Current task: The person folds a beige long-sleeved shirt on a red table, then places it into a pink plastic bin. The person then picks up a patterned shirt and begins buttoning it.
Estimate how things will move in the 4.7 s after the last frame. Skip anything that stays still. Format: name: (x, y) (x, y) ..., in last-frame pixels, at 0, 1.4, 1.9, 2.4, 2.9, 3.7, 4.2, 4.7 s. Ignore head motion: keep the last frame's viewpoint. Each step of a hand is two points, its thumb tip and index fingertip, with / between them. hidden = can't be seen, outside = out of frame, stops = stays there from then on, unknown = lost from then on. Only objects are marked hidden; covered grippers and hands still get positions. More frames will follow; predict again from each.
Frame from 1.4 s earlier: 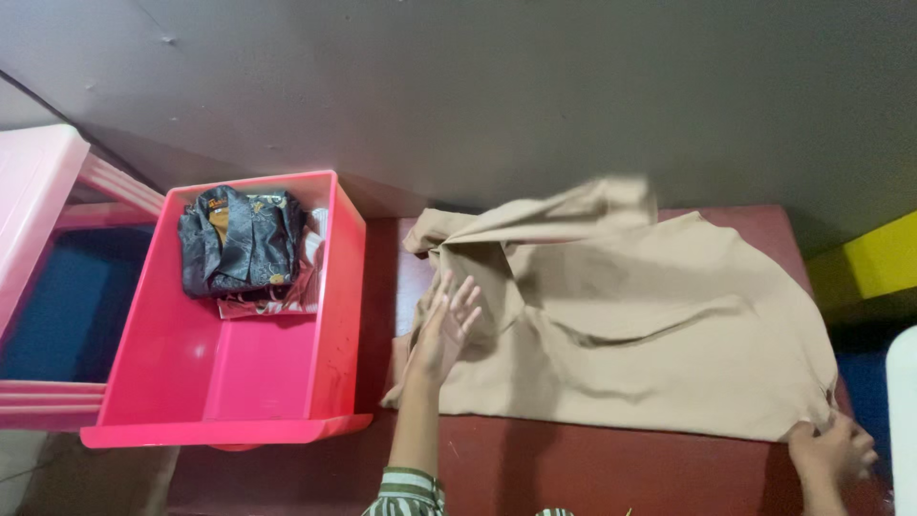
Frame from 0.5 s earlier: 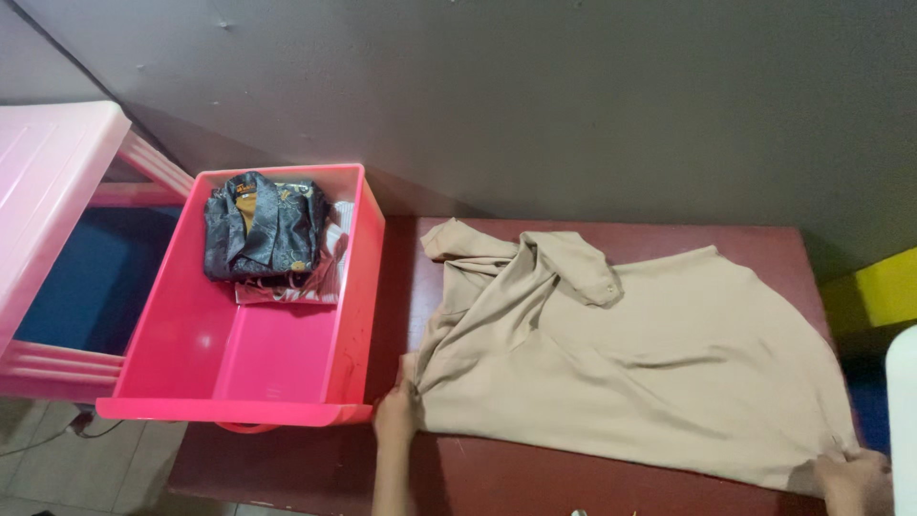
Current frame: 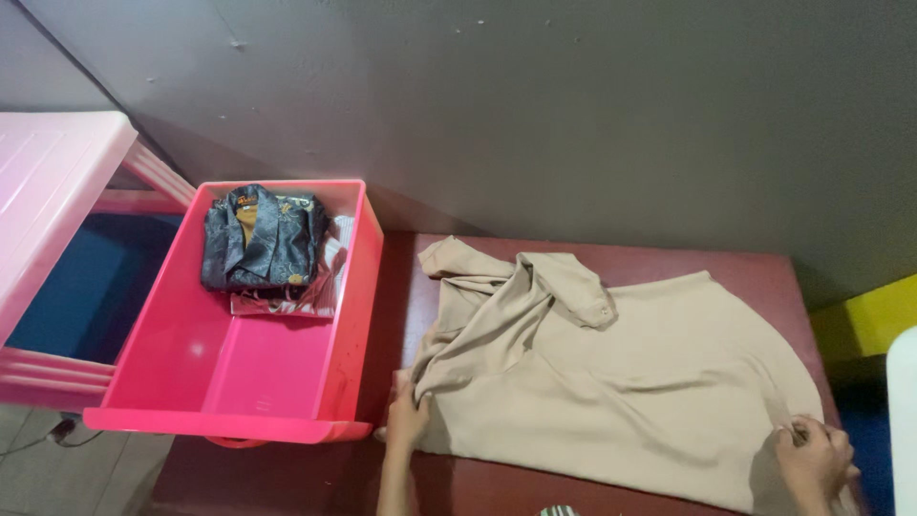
left hand: (428, 393)/(418, 382) (420, 380)/(415, 385) (415, 401)/(404, 403) (413, 405)/(396, 407) (568, 456)/(558, 416) (495, 419)/(476, 391) (470, 374)/(452, 355) (464, 357)/(456, 358)
right hand: (777, 425)/(793, 415) (759, 395)/(770, 400) (798, 430)/(812, 429) (795, 439)/(816, 436) (597, 445)/(603, 414) (682, 440)/(698, 406) (695, 386)/(703, 368) (593, 343)/(596, 313)

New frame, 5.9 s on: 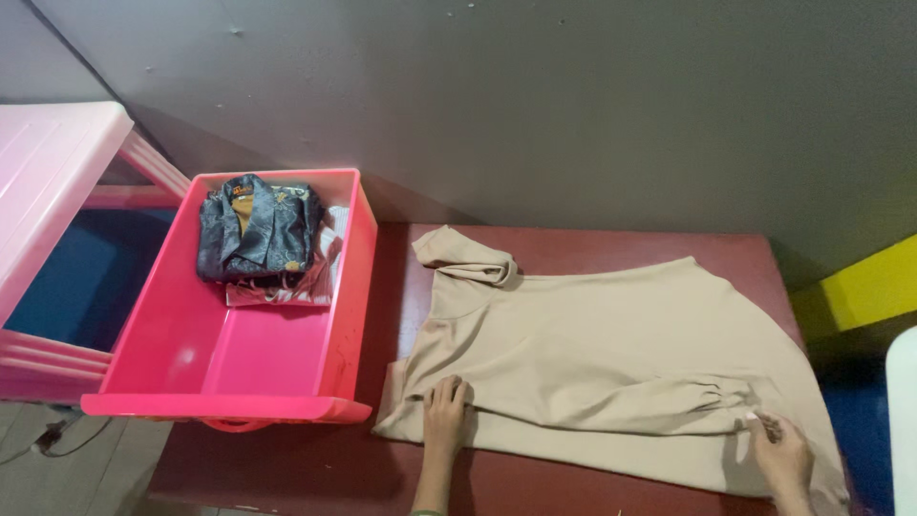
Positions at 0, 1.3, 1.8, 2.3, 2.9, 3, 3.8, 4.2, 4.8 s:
beige long-sleeved shirt: (609, 373) (614, 377) (612, 376) (613, 376) (614, 379) (615, 383) (607, 391) stops
left hand: (468, 407)/(465, 382) (431, 414)/(434, 403) (419, 433)/(424, 418) (460, 401)/(447, 380) (452, 423)/(435, 395) (450, 428)/(436, 408) (472, 411)/(466, 411) (452, 416)/(438, 419) (434, 352)/(413, 340)
right hand: (747, 407)/(757, 406) (761, 414)/(758, 420) (783, 432)/(798, 433) (755, 412)/(784, 396) (726, 433)/(750, 408) (733, 440)/(752, 415) (746, 415)/(756, 406) (745, 418)/(753, 395) (708, 339)/(706, 313)

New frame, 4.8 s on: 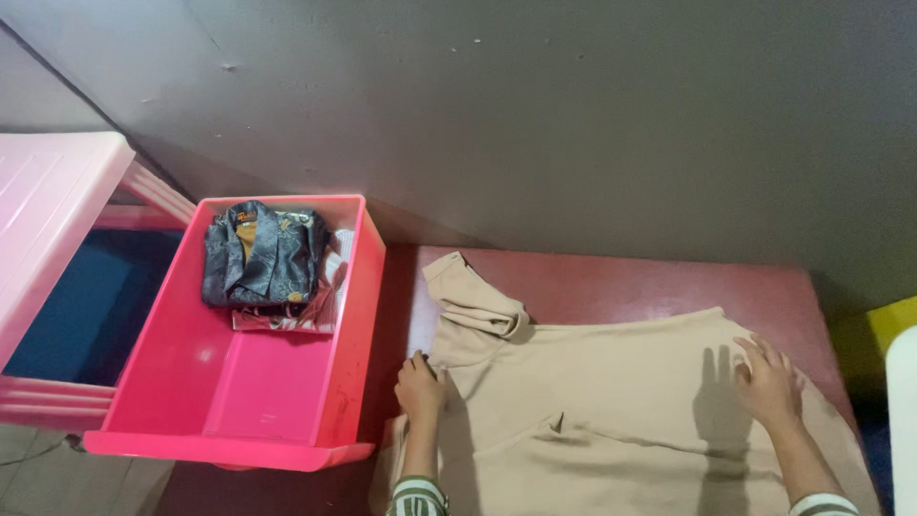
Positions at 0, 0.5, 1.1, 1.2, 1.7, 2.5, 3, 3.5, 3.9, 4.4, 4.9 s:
beige long-sleeved shirt: (623, 419) (613, 412) (614, 435) (616, 443) (611, 451) (611, 452) (605, 453) (607, 452) (612, 451) (607, 464) (624, 468)
left hand: (442, 368)/(420, 355) (445, 359)/(429, 357) (425, 405)/(421, 400) (432, 429)/(422, 421) (417, 452)/(419, 444) (481, 391)/(449, 372) (476, 326)/(481, 328) (588, 497)/(590, 479) (580, 501)/(582, 482) (541, 458)/(531, 410) (478, 460)/(473, 414)
right hand: (739, 365)/(738, 337) (706, 348)/(700, 313) (800, 425)/(803, 429) (796, 458)/(797, 455) (796, 472)/(793, 463) (709, 448)/(737, 416) (705, 448)/(734, 419) (664, 432)/(673, 403) (622, 420)/(617, 384) (659, 476)/(649, 443) outside

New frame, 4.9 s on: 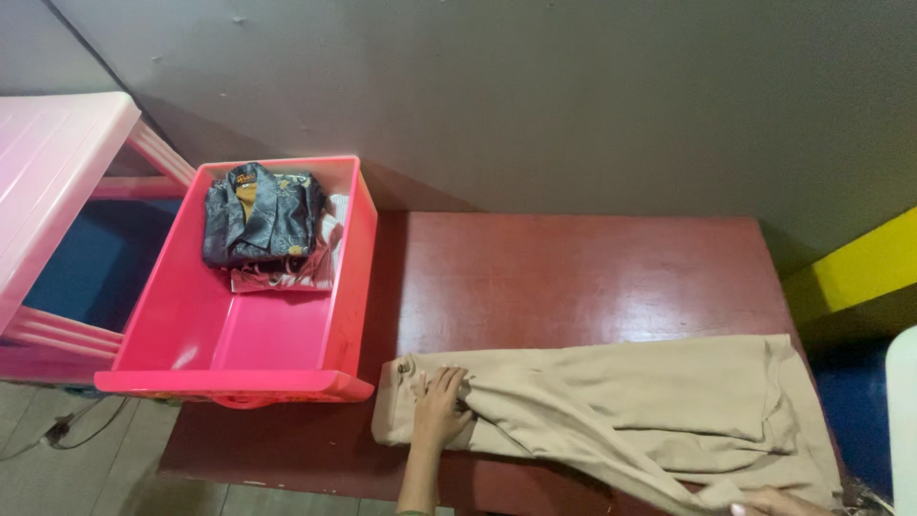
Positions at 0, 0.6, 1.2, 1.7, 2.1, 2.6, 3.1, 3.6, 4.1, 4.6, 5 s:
left hand: (469, 413)/(462, 371) (445, 406)/(451, 394) (458, 360)/(452, 359) (508, 393)/(504, 372) (532, 415)/(535, 393) (529, 399)/(527, 401) (514, 386)/(513, 368) (493, 425)/(459, 362) (491, 413)/(461, 360) (538, 449)/(514, 382) (532, 438)/(518, 369)
right hand: (742, 473)/(723, 450) (773, 445)/(770, 441) (753, 369)/(750, 380) (674, 388)/(681, 385) (612, 422)/(614, 412) (549, 441)/(555, 413) (524, 457)/(535, 433) (707, 388)/(723, 389) (726, 390)/(744, 397) (757, 407)/(823, 421) (730, 413)/(745, 405)

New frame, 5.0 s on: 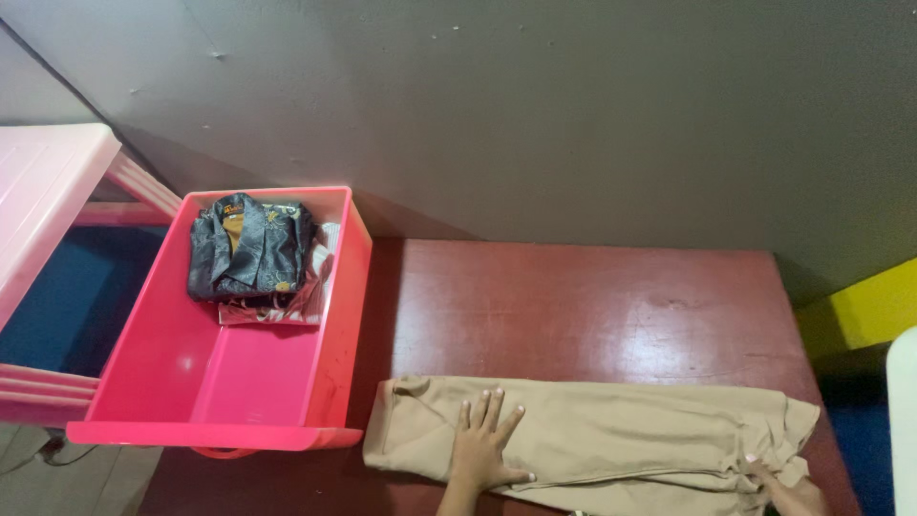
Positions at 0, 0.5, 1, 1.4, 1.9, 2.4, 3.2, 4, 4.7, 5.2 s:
beige long-sleeved shirt: (595, 444) (626, 428) (669, 435) (612, 423) (592, 430) (587, 431) (597, 430) (590, 432) (592, 432) (606, 425)
left hand: (532, 479)/(519, 405) (561, 456)/(545, 385) (586, 397)/(598, 393) (524, 393)/(531, 391) (488, 422)/(479, 400) (506, 436)/(490, 396) (502, 427)/(500, 425) (505, 438)/(504, 416) (537, 418)/(528, 389) (586, 449)/(574, 402)
right hand: (744, 457)/(760, 446) (805, 442)/(812, 435) (748, 410)/(786, 377) (556, 457)/(553, 419) (655, 438)/(674, 405) (620, 445)/(631, 410) (623, 448)/(634, 412) (585, 446)/(585, 435) (680, 436)/(713, 426) (713, 421)/(723, 422)

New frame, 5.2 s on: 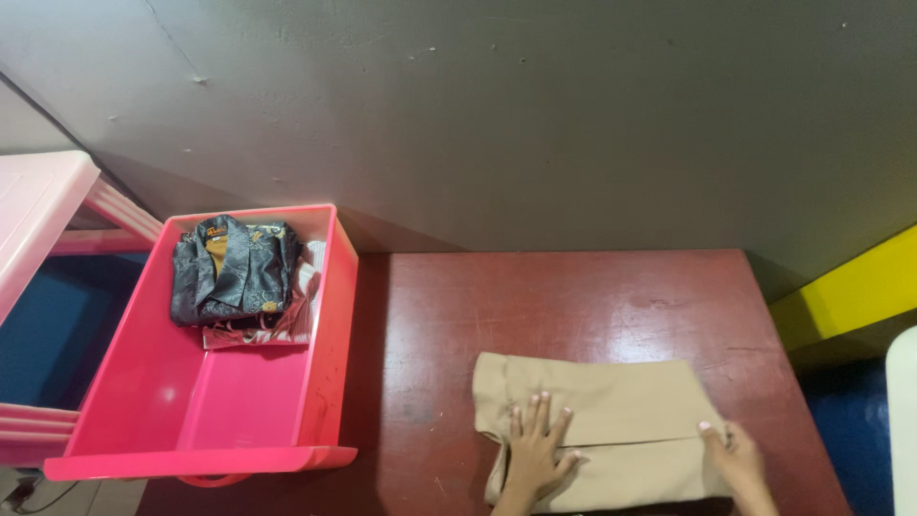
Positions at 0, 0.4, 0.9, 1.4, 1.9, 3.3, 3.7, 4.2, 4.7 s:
beige long-sleeved shirt: (598, 430) (610, 421) (601, 419) (592, 420) (586, 422) (585, 415) (590, 418) (582, 339) (572, 373)
left hand: (579, 455)/(565, 408) (592, 460)/(588, 418) (585, 462)/(567, 404) (579, 452)/(551, 408) (575, 461)/(549, 421) (527, 392)/(502, 364) (562, 384)/(561, 376) (537, 367)/(538, 340) (547, 414)/(529, 395)
right hand: (700, 418)/(709, 419) (669, 402)/(684, 384) (586, 424)/(588, 398) (574, 440)/(566, 409) (571, 456)/(553, 426) (624, 388)/(647, 361) (621, 394)/(625, 385) (638, 375)/(632, 351) (630, 412)/(620, 394)

